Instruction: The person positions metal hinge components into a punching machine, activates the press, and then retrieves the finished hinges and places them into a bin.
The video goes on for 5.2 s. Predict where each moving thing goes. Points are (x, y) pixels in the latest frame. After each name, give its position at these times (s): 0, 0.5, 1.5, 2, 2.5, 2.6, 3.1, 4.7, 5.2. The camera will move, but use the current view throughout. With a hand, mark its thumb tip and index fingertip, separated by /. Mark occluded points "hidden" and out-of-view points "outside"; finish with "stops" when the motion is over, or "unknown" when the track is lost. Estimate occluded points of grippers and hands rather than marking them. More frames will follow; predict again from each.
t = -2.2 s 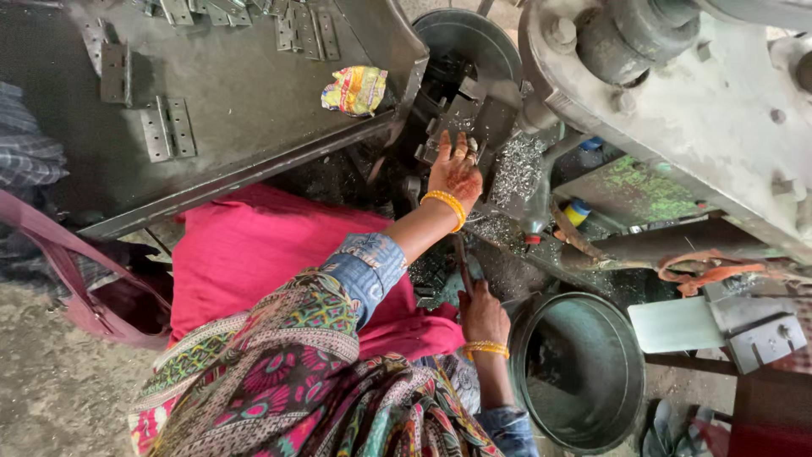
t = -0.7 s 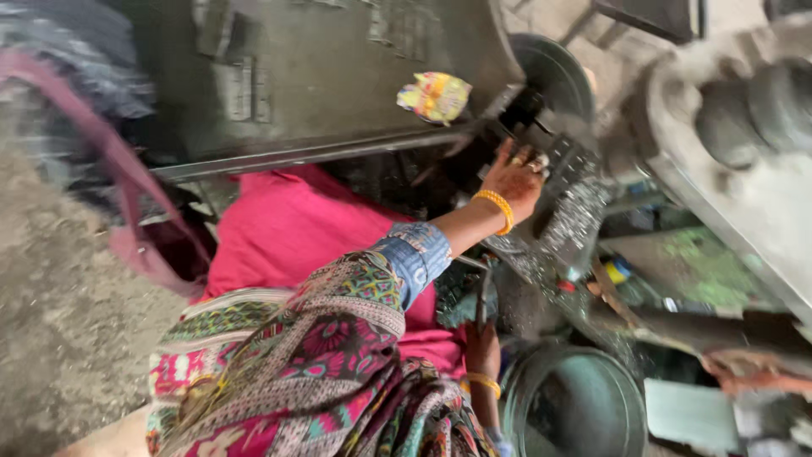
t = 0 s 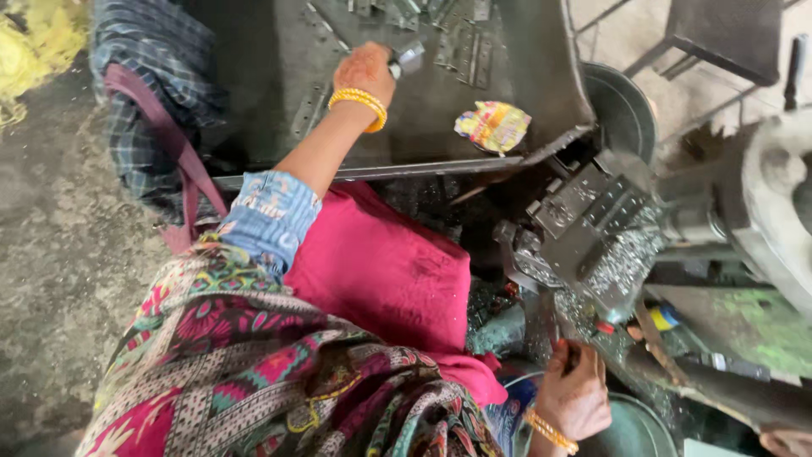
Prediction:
bent metal lever handle: (548, 320) (539, 333) (520, 330) (511, 331) (535, 327) (532, 329) (532, 327) (520, 330) (543, 330)
steel hinge: (614, 207) (614, 207) (630, 190) hidden hidden hidden hidden hidden hidden
steel hinge: (403, 60) (583, 255) (599, 225) (624, 208) (570, 271) (603, 269) (588, 256) (620, 205) (611, 209)
steel hinge: (448, 48) (448, 48) (448, 48) (448, 48) (448, 48) (448, 48) (448, 48) (448, 48) (431, 56)
left hand: (392, 87)/(390, 73) (550, 270)/(551, 251) (564, 231)/(573, 213) (570, 210)/(589, 191) (547, 277)/(557, 271) (583, 274)/(598, 264) (560, 253)/(569, 230) (563, 212)/(584, 192) (458, 80)/(447, 45)
right hand: (560, 340)/(571, 347) (533, 350)/(559, 342) (509, 350)/(518, 356) (504, 346)/(514, 351) (523, 343)/(536, 345) (524, 341)/(539, 340) (520, 344)/(535, 345) (514, 355)/(525, 358) (570, 357)/(576, 360)

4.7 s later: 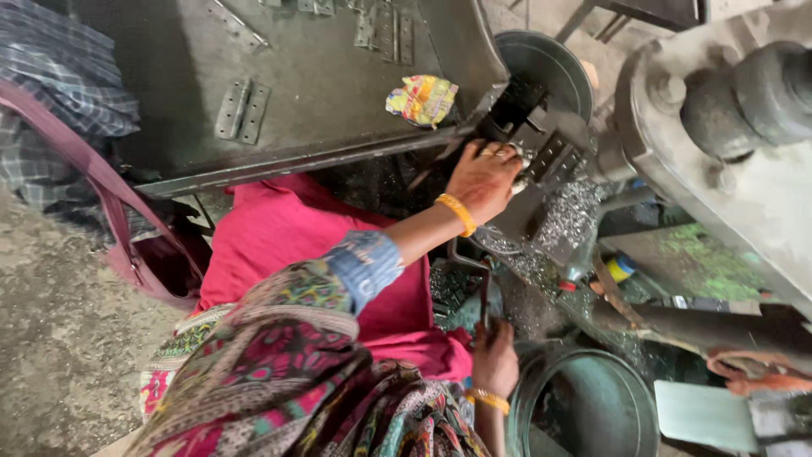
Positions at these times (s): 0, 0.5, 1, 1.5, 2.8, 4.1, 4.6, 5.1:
bent metal lever handle: (485, 298) (504, 294) (517, 295) (500, 275) (513, 284) (491, 301) (475, 301) (478, 291)
narrow folded steel hinge: (239, 23) (239, 23) (188, 17) (280, 45) (541, 202) (539, 184) (550, 169) (556, 155)
steel hinge: (396, 37) (376, 41) (328, 106) stops
steel hinge: (368, 28) (343, 35) (299, 101) stops
left hand: (504, 175)/(520, 153) (382, 61)/(364, 27) (229, 29)/(173, 2) (290, 73)/(281, 48) (515, 203)/(514, 198) (512, 196)/(514, 182) (520, 196)/(524, 176) (526, 176)/(536, 153)
right hand: (482, 324)/(494, 325) (532, 315)/(539, 317) (542, 311)/(548, 314) (513, 292)/(534, 281) (513, 307)/(532, 299) (482, 323)/(492, 331) (465, 318)/(473, 328) (472, 311)/(482, 322)

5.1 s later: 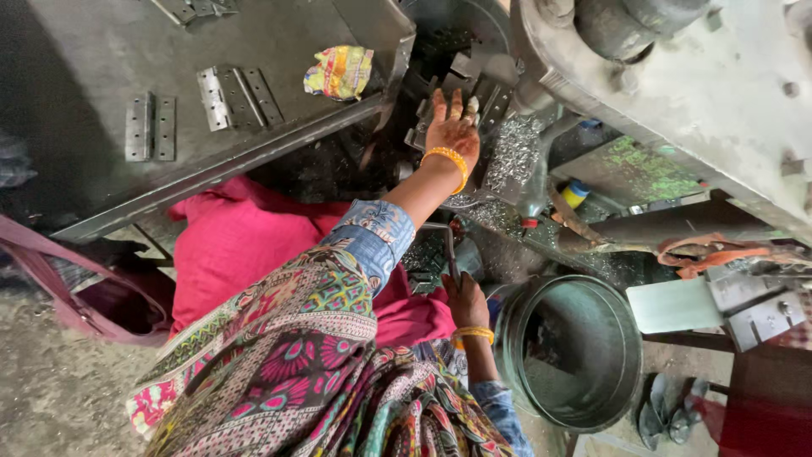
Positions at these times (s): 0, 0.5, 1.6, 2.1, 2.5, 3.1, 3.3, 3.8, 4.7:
narrow folded steel hinge: (492, 108) (500, 110) (485, 141) (491, 131) (499, 114) (488, 112) stops
steel hinge: (251, 98) (251, 98) (251, 98) (251, 98) (251, 98) (251, 98) (254, 91) (350, 78) (473, 152)
left hand: (470, 135)/(477, 110) (472, 143)/(481, 124) (468, 162)/(469, 144) (463, 157)/(467, 132) (463, 150)/(466, 132) (391, 138)/(394, 116) (231, 95)/(207, 81) (327, 89)/(332, 69) (469, 162)/(467, 146)

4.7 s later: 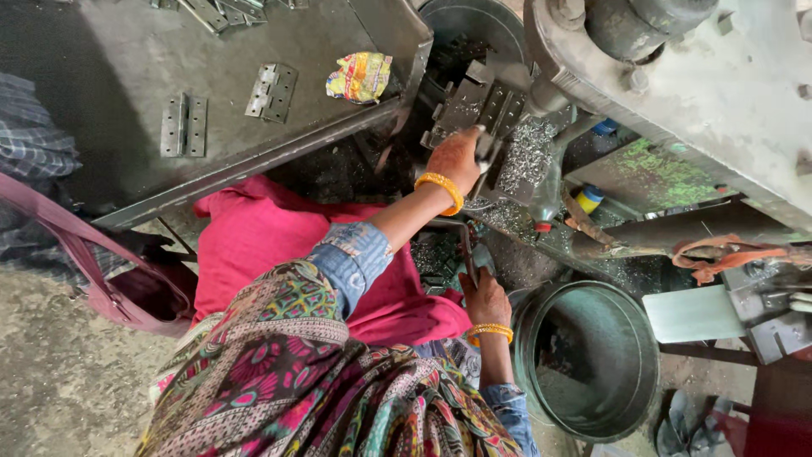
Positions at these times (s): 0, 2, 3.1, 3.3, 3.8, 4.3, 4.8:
steel hinge: (486, 152) (515, 116) (490, 162) (488, 155) (484, 149) (496, 128) (502, 112)
left hand: (482, 162)/(480, 146) (487, 130)/(496, 109) (471, 185)/(470, 165) (472, 177)/(468, 164) (472, 171)/(471, 167) (466, 159)/(469, 145) (480, 153)/(478, 137)
right hand: (463, 275)/(479, 275) (460, 283)/(471, 291) (468, 274)/(483, 279) (455, 279)/(468, 286) stops

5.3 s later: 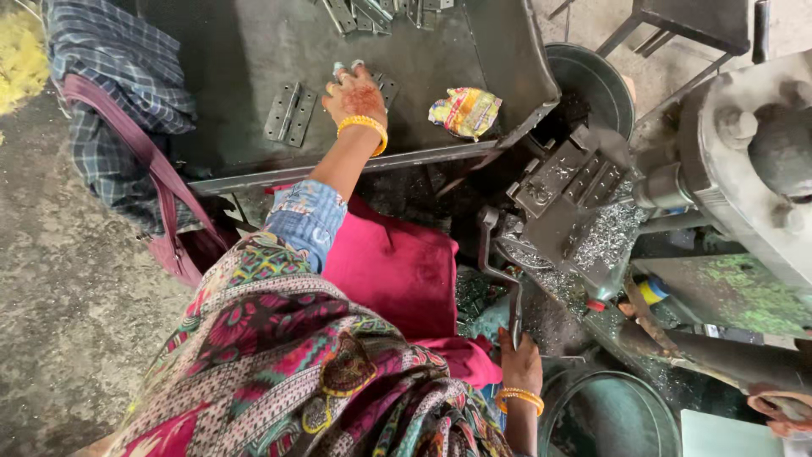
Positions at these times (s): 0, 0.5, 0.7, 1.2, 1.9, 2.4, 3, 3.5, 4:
bent metal lever handle: (515, 312) (516, 310) (521, 309) (504, 305) (499, 309) (505, 306) (522, 298) (527, 303) (496, 308)
steel hinge: (594, 182) (594, 182) (594, 182) (595, 174) (617, 160) hidden hidden hidden hidden
steel hinge: (372, 91) (540, 166) (565, 218) (561, 207) (582, 193) (586, 177) (559, 227) (570, 226) (562, 205)
left hand: (365, 92)/(352, 75) (522, 188)/(534, 179) (549, 259)/(562, 232) (544, 226)/(553, 202) (560, 217)/(570, 194) (561, 205)/(576, 184) (538, 232)/(555, 212) (564, 237)/(560, 228) (550, 222)/(555, 200)
right hand: (503, 327)/(511, 340) (507, 325)/(520, 335) (511, 324)/(525, 333) (498, 322)/(507, 335) (491, 323)/(501, 334) (498, 325)/(507, 336) (519, 312)/(526, 322) (536, 310)/(525, 317) (491, 319)/(490, 329)

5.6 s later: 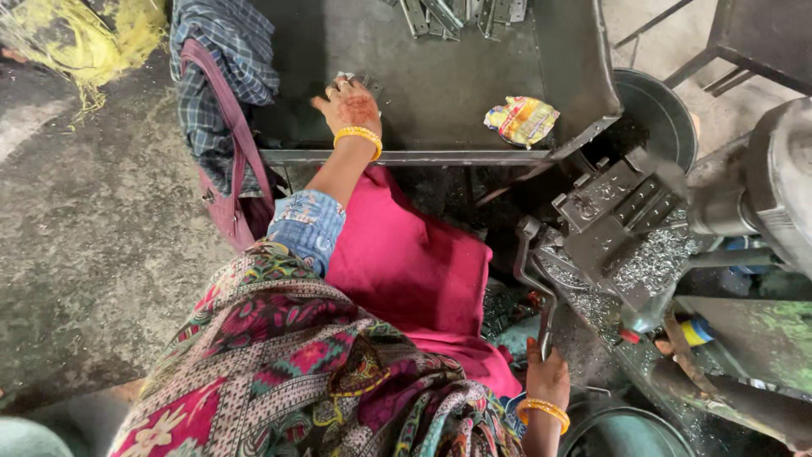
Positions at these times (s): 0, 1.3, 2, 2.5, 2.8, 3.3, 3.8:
bent metal lever handle: (546, 325) (543, 321) (541, 319) (529, 319) (540, 320) (555, 317) (559, 322)
steel hinge: (644, 207) (654, 193) (664, 180) hidden hidden hidden hidden
open steel hinge: (351, 94) (632, 227) (638, 212) (652, 195) (645, 204) (606, 259) (624, 242)
left hand: (357, 97)/(345, 86) (601, 234)/(612, 210) (591, 236)/(593, 220) (596, 201)/(601, 172) (593, 191)/(592, 170) (565, 266)/(575, 257) (586, 253)/(582, 243)
right hand: (533, 339)/(540, 351) (532, 334)/(540, 344) (525, 341)/(534, 354) (518, 333)/(522, 345) (533, 341)/(534, 354) (548, 332)/(560, 340) (547, 335)/(561, 342)

